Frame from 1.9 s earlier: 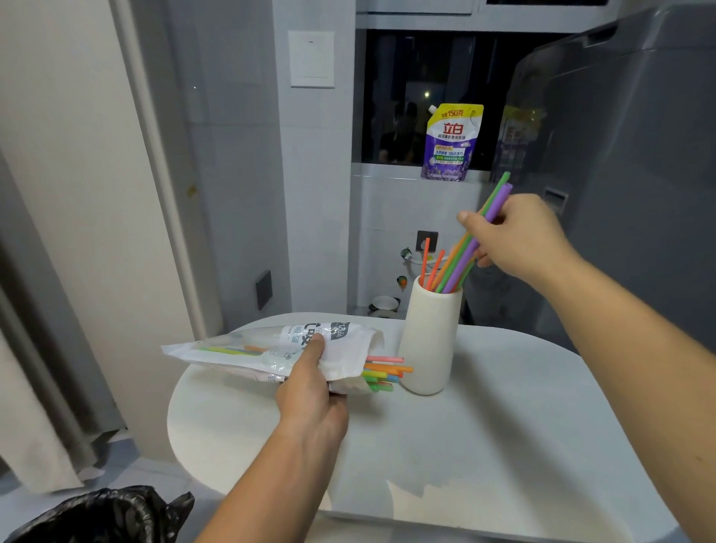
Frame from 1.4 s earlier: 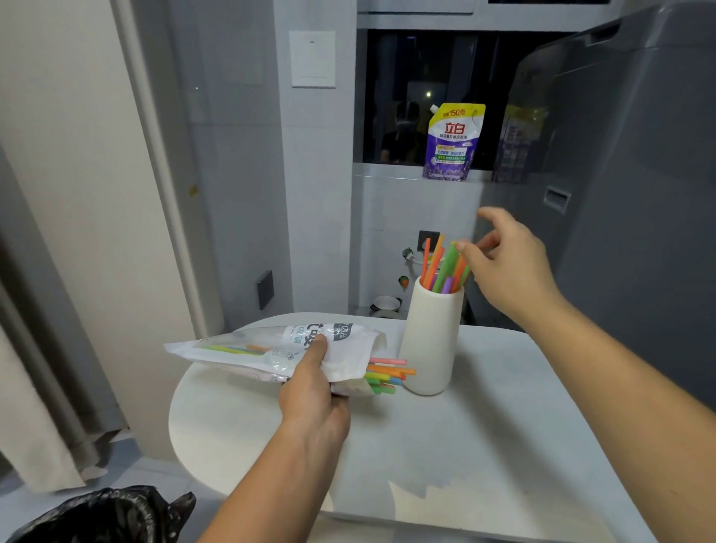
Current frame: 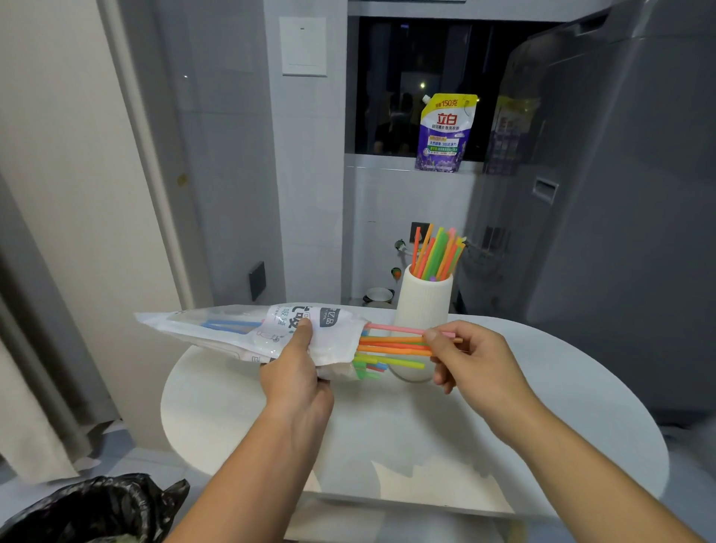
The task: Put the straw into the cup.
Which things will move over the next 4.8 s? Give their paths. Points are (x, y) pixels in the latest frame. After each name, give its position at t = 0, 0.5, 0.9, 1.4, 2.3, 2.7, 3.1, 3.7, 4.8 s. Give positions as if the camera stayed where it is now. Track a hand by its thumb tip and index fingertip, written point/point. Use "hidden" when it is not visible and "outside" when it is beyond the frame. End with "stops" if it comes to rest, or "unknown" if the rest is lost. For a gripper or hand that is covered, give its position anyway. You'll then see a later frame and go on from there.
white and clear plastic straw bag: (266, 334) (271, 333) (269, 335) (279, 339) (271, 341) (264, 340) (251, 338) (256, 339) (268, 338)
bunch of orange, pink, red and green straws: (367, 340) (372, 341) (373, 340) (382, 334) (427, 319) (431, 317) (461, 298) (541, 246) (512, 214)
bunch of blue, yellow and green straws: hidden hidden hidden hidden (361, 357) (356, 354) (345, 344) (349, 346) (358, 352)
left hand: (313, 318)/(295, 318) (319, 319)/(304, 318) (319, 321)/(298, 321) (325, 325)/(310, 326) (315, 326)/(308, 328) (309, 324)/(302, 326) (296, 320)/(290, 322) (302, 321)/(296, 322) (312, 322)/(303, 324)
right hand: (429, 333)/(422, 342) (436, 332)/(431, 341) (429, 322)/(427, 327) (433, 316)/(411, 319) (484, 290)/(460, 311) (486, 285)/(462, 308) (525, 263)/(502, 285) (608, 208)/(589, 232) (541, 169)/(532, 195)

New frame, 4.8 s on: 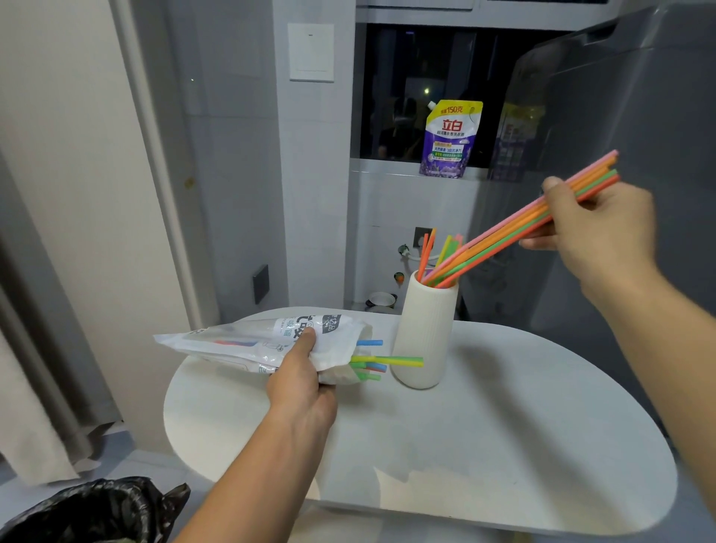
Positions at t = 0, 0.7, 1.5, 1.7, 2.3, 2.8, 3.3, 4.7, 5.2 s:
white and clear plastic straw bag: (273, 343) (281, 344) (280, 341) (269, 327) (269, 303) (270, 333) (275, 334) (284, 346) (272, 344)
bunch of orange, pink, red and green straws: (520, 223) (447, 267) (439, 272) stops
bunch of blue, yellow and green straws: (362, 358) (367, 363) (369, 364) (374, 358) (388, 378) (373, 363) (377, 357) (415, 336) (466, 316)
left hand: (317, 328)/(308, 329) (324, 331)/(315, 330) (325, 327)/(315, 327) (321, 317)/(307, 312) (335, 308)/(311, 297) (321, 326)/(307, 321) (325, 330)/(311, 323) (328, 332)/(323, 330) (316, 329)/(313, 330)
right hand: (550, 179)/(541, 205) (434, 230)/(457, 245) (455, 246)/(449, 257) (443, 328)/(410, 350) (401, 355)/(392, 371) (414, 349)/(410, 358) (434, 338)/(431, 350) (459, 301)/(439, 317) (508, 278)/(493, 297)

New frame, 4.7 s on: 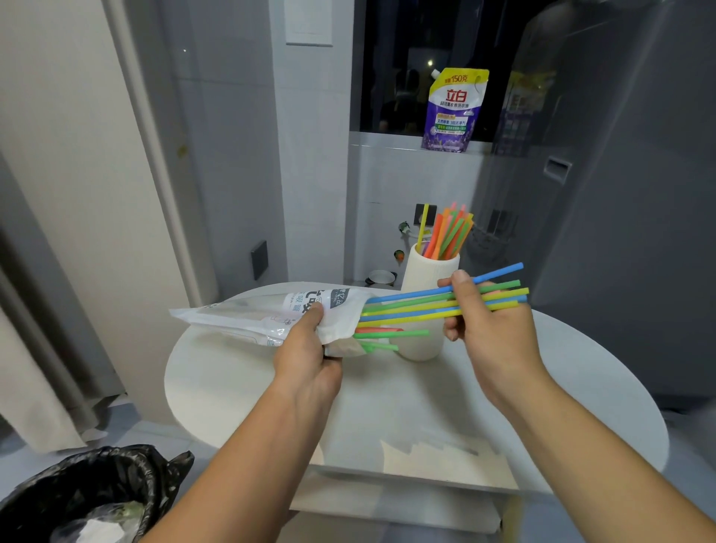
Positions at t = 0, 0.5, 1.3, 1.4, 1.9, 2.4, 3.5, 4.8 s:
white and clear plastic straw bag: (282, 318) (270, 316) (287, 320) (286, 321) (288, 319) (291, 319) (294, 319) (300, 262)
bunch of blue, yellow and green straws: (414, 306) (463, 284) (591, 156) (578, 157) (509, 167) (457, 211) (445, 239) (445, 239)
bunch of thick pink and yellow straws: hidden (354, 325) (365, 333) (366, 334) (367, 335) (371, 337) (372, 338) (378, 313)
bunch of green straws: (369, 338) (356, 337) (368, 345) (368, 346) (369, 348) (372, 350) (374, 351) (415, 374)
left hand: (326, 304)/(322, 303) (314, 301)/(312, 302) (328, 305)/(326, 306) (328, 307)/(324, 306) (329, 306)/(326, 305) (332, 307)/(327, 305) (336, 306)/(331, 304) (368, 292)/(354, 275)
right hand: (459, 271)/(439, 287) (510, 247)/(495, 266) (636, 103)/(600, 134) (601, 112)/(576, 140) (514, 130)/(512, 156) (455, 183)/(468, 200) (428, 217)/(443, 179) (431, 334)/(412, 352)

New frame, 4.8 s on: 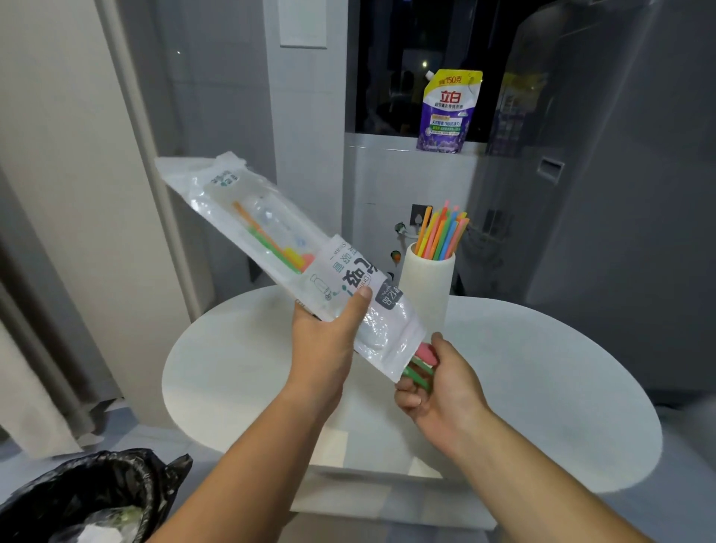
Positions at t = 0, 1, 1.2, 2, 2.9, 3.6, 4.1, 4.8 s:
white and clear plastic straw bag: (296, 263) (299, 305) (294, 307) (296, 316) (269, 316) (292, 314) stops
bunch of thick pink and yellow straws: (375, 313) (406, 327) (400, 322) (402, 304) (485, 275) (505, 211) (465, 219) (430, 250)
bunch of green straws: (412, 373) (397, 348) (392, 344) (382, 332) (355, 318) (377, 329) (381, 332) (383, 332)
left hand: (365, 293)/(351, 276) (351, 307)/(340, 296) (347, 307)/(334, 298) (345, 310)/(334, 305) (319, 303)/(307, 301) (338, 306)/(324, 301) stops
right hand: (427, 334)/(409, 352) (429, 323)/(423, 318) (432, 322)/(426, 316) (438, 294)/(432, 291) (533, 250)/(529, 267) (531, 179)/(527, 199) (469, 189)/(478, 206) (439, 222)/(442, 189)

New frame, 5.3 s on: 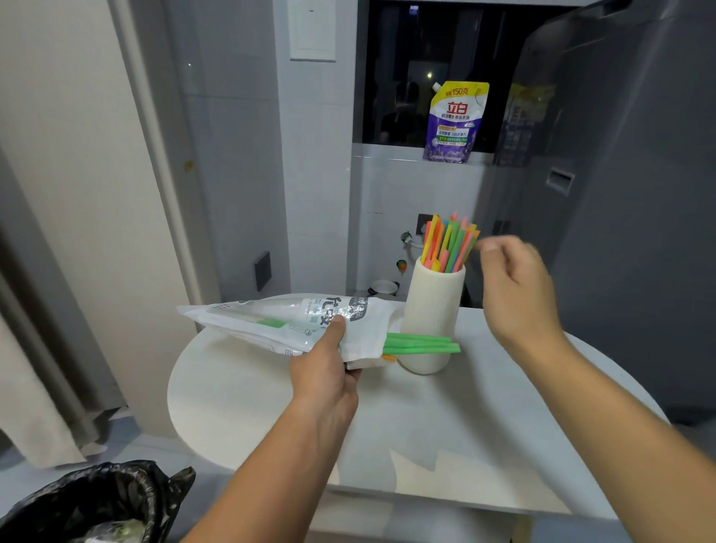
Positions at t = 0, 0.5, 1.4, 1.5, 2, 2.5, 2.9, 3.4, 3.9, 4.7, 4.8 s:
white and clear plastic straw bag: (298, 326) (289, 304) (314, 323) (316, 324) (315, 327) (294, 330) (302, 328) (304, 326) stops
bunch of green straws: (388, 344) (410, 348) (425, 332) (426, 332) (438, 317) (568, 221) (593, 188) (542, 176) (533, 173) (524, 167) (517, 169)
left hand: (346, 317)/(330, 311) (347, 304)/(329, 292) (363, 319)/(349, 311) (364, 319)/(350, 311) (361, 319)/(348, 313) (339, 316)/(333, 313) (346, 316)/(338, 313) stops
right hand: (489, 245)/(473, 258) (430, 344)/(427, 346) (474, 312)/(474, 314) (461, 314)/(459, 316) (457, 300)/(446, 312) (570, 201)/(563, 215) (581, 172)/(580, 182) (533, 158)/(532, 165) (526, 154)/(525, 161) (514, 149)/(511, 153) (505, 156)/(502, 157)

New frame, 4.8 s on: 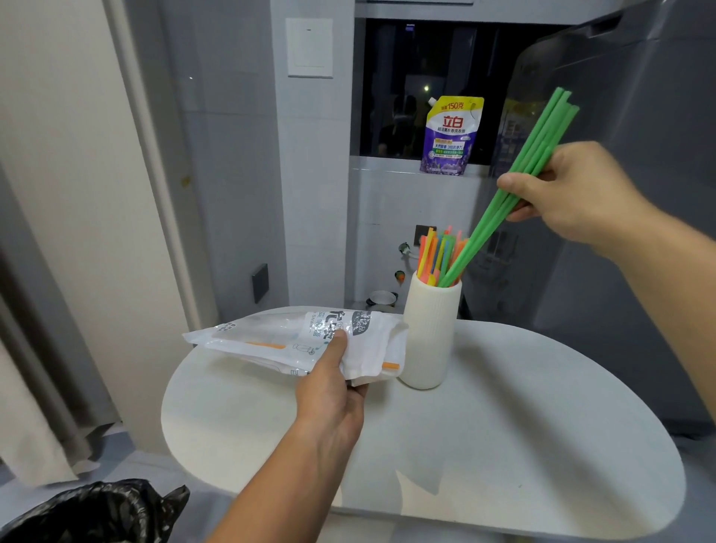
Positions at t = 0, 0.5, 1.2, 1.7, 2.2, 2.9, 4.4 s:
white and clear plastic straw bag: (304, 341) (305, 341) (309, 341) (308, 342) (300, 323) (343, 287) (317, 327)
bunch of green straws: (508, 190) (494, 199) (444, 270) stops
thick green straw: hidden hidden hidden hidden hidden (335, 292) (441, 340)
left hand: (346, 332)/(336, 327) (345, 333)/(335, 329) (347, 334)/(338, 328) (350, 334)/(341, 328) (359, 323)/(348, 311) (365, 311)/(375, 303) (356, 324)/(355, 315)
right hand: (497, 174)/(495, 174) (486, 177)/(485, 180) (446, 219)/(484, 150) (429, 249)/(436, 233) (463, 311)/(444, 322) (425, 365)/(389, 353) (440, 329)/(438, 331)

